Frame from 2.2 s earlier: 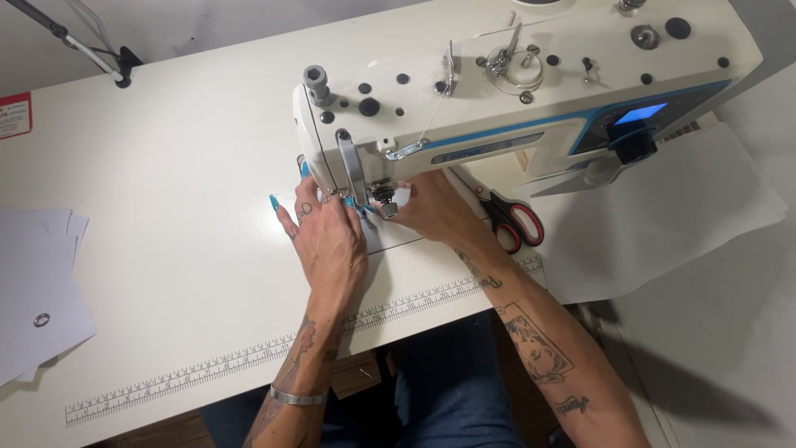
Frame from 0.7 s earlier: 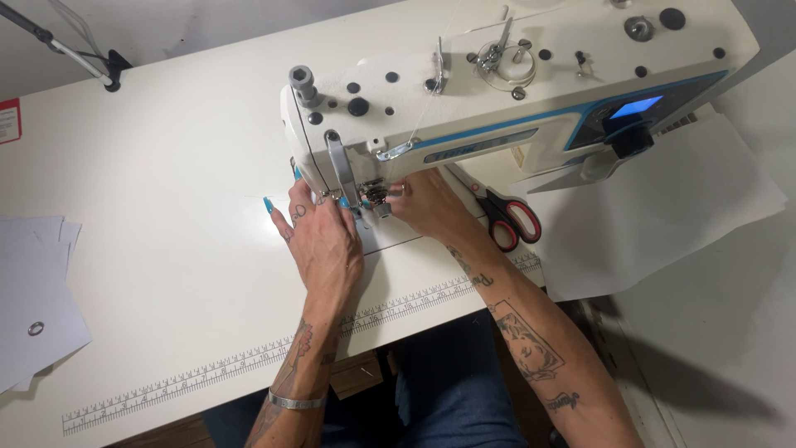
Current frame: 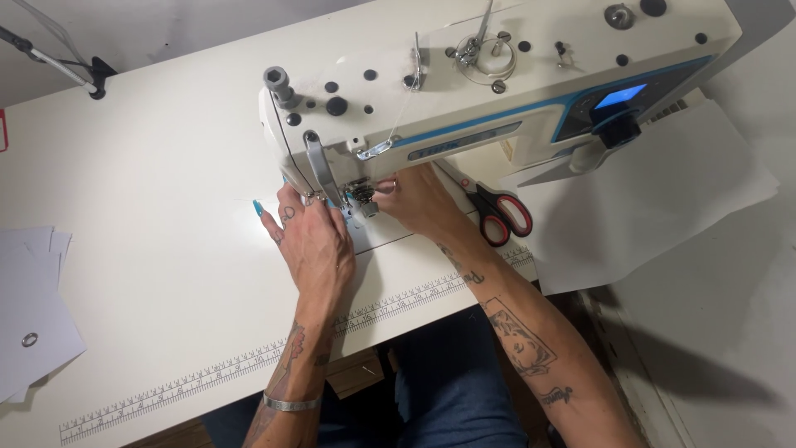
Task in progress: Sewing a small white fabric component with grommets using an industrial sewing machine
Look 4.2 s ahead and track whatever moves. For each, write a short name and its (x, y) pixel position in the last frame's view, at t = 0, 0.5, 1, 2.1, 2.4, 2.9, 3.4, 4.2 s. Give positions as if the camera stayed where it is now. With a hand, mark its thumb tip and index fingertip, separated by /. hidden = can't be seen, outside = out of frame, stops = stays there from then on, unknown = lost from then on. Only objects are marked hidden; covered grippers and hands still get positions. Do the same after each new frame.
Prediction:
left hand: (328, 207)/(333, 211) (337, 206)/(333, 214) (335, 210)/(332, 222) (335, 209)/(333, 212) (333, 214)/(318, 181) (335, 212)/(334, 213) (328, 215)/(326, 205) (335, 212)/(330, 220)
right hand: (376, 204)/(376, 197) (365, 197)/(373, 191) (363, 211)/(391, 202) (374, 207)/(380, 183) (374, 211)/(382, 186) (397, 193)/(405, 174) (382, 195)/(398, 198) (356, 213)/(383, 187)

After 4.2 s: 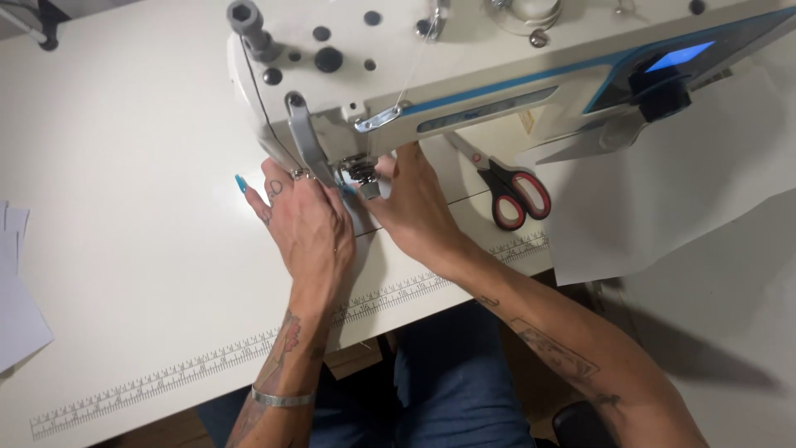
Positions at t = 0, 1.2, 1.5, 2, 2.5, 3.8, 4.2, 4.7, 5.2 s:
right hand: (353, 190)/(384, 160) (377, 183)/(389, 171) (382, 181)/(389, 171) (365, 182)/(381, 175) (365, 187)/(377, 180) (364, 184)/(375, 175) (364, 192)/(367, 161) (365, 189)/(370, 153) (360, 192)/(374, 165)

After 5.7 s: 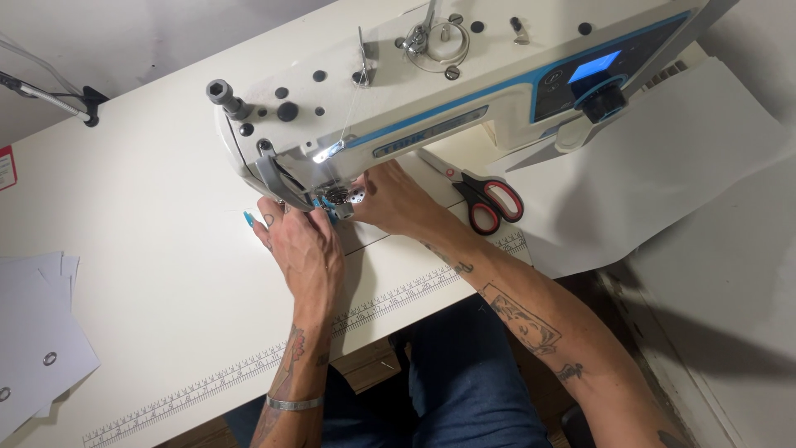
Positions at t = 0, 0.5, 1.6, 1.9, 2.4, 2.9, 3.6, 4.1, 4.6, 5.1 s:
left hand: (314, 208)/(320, 222) (311, 208)/(319, 217) (311, 208)/(319, 219) (313, 209)/(320, 222) (314, 202)/(317, 220) (302, 203)/(307, 219) (263, 214)/(272, 219) (254, 223)/(265, 222) (248, 227)/(260, 223) (180, 248)/(194, 246)
right hand: (346, 212)/(358, 189) (347, 210)/(362, 192) (352, 211)/(360, 196) (352, 212)/(362, 190) (350, 213)/(358, 192) (349, 213)/(355, 203) (345, 207)/(365, 195) (310, 217)/(332, 178) (331, 222)/(325, 163) (326, 219)/(333, 201)

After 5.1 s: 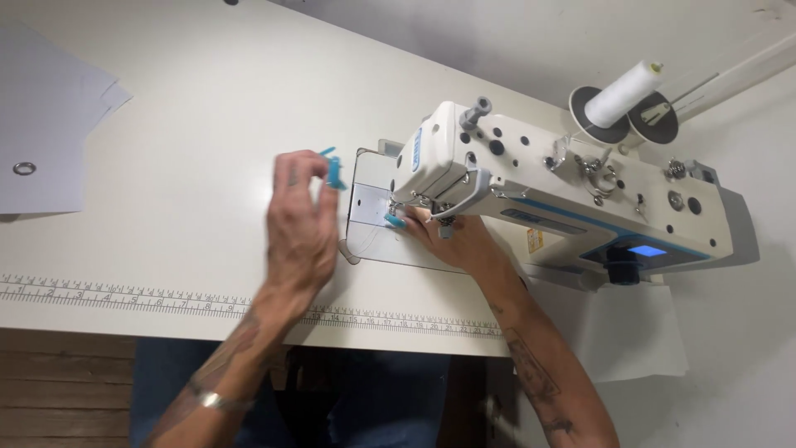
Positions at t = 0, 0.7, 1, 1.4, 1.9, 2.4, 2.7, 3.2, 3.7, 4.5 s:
white sewing thread: (371, 239) (365, 240) (368, 238) (371, 233) (373, 224) (373, 223) (372, 229) (371, 229) (369, 239) (369, 228)
left hand: (333, 179)/(336, 184) (284, 223)/(290, 233) (286, 227)/(294, 235) (295, 226)/(294, 227) stops
right hand: (406, 228)/(415, 217) (392, 228)/(398, 212) (414, 256)/(419, 238) (419, 229)/(433, 200) (410, 209)/(431, 183) (405, 209)/(419, 188) (410, 216)/(418, 214) (407, 221)/(415, 196) (433, 225)/(409, 214) (405, 213)/(419, 218)

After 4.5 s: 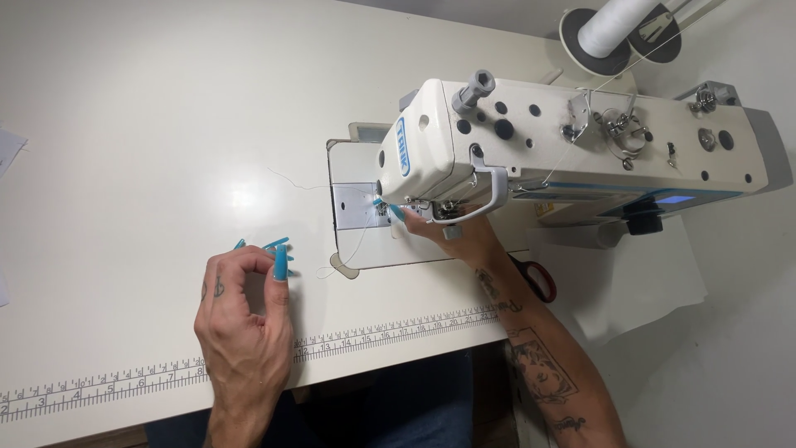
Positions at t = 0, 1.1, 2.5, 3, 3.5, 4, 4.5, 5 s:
white sewing thread: (362, 236) (362, 237) (448, 254) (473, 284) (452, 304) (392, 282) (340, 195) (305, 164)
left hand: (276, 268)/(273, 272) (274, 267)/(272, 271) (278, 269)/(276, 273) (469, 325)/(476, 273) (460, 347)/(478, 337) (368, 318)/(380, 298) (267, 161)/(272, 143) (202, 91)/(197, 73)
right hand: (399, 211)/(416, 213) (397, 213)/(400, 189) (516, 304)/(583, 287) (561, 341)/(636, 347) (532, 397)/(603, 377) (421, 258)/(400, 232) (437, 257)/(434, 236) (409, 301)/(415, 271)

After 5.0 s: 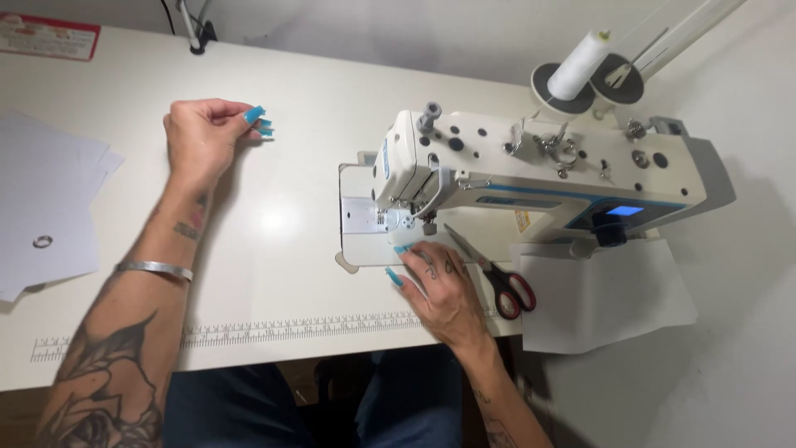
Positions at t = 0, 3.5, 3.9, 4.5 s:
white fabric piece with two grommets: (41, 209) (41, 209) (205, 310) (123, 288)
plain white fabric piece: (603, 296) (704, 433) (522, 346) (288, 285)
left hand: (250, 115)/(248, 103) (389, 396)/(383, 364) (188, 385)/(204, 346) (92, 381)/(68, 359)
right hand: (394, 277)/(401, 254) outside (573, 344)/(599, 340) (303, 240)/(321, 242)

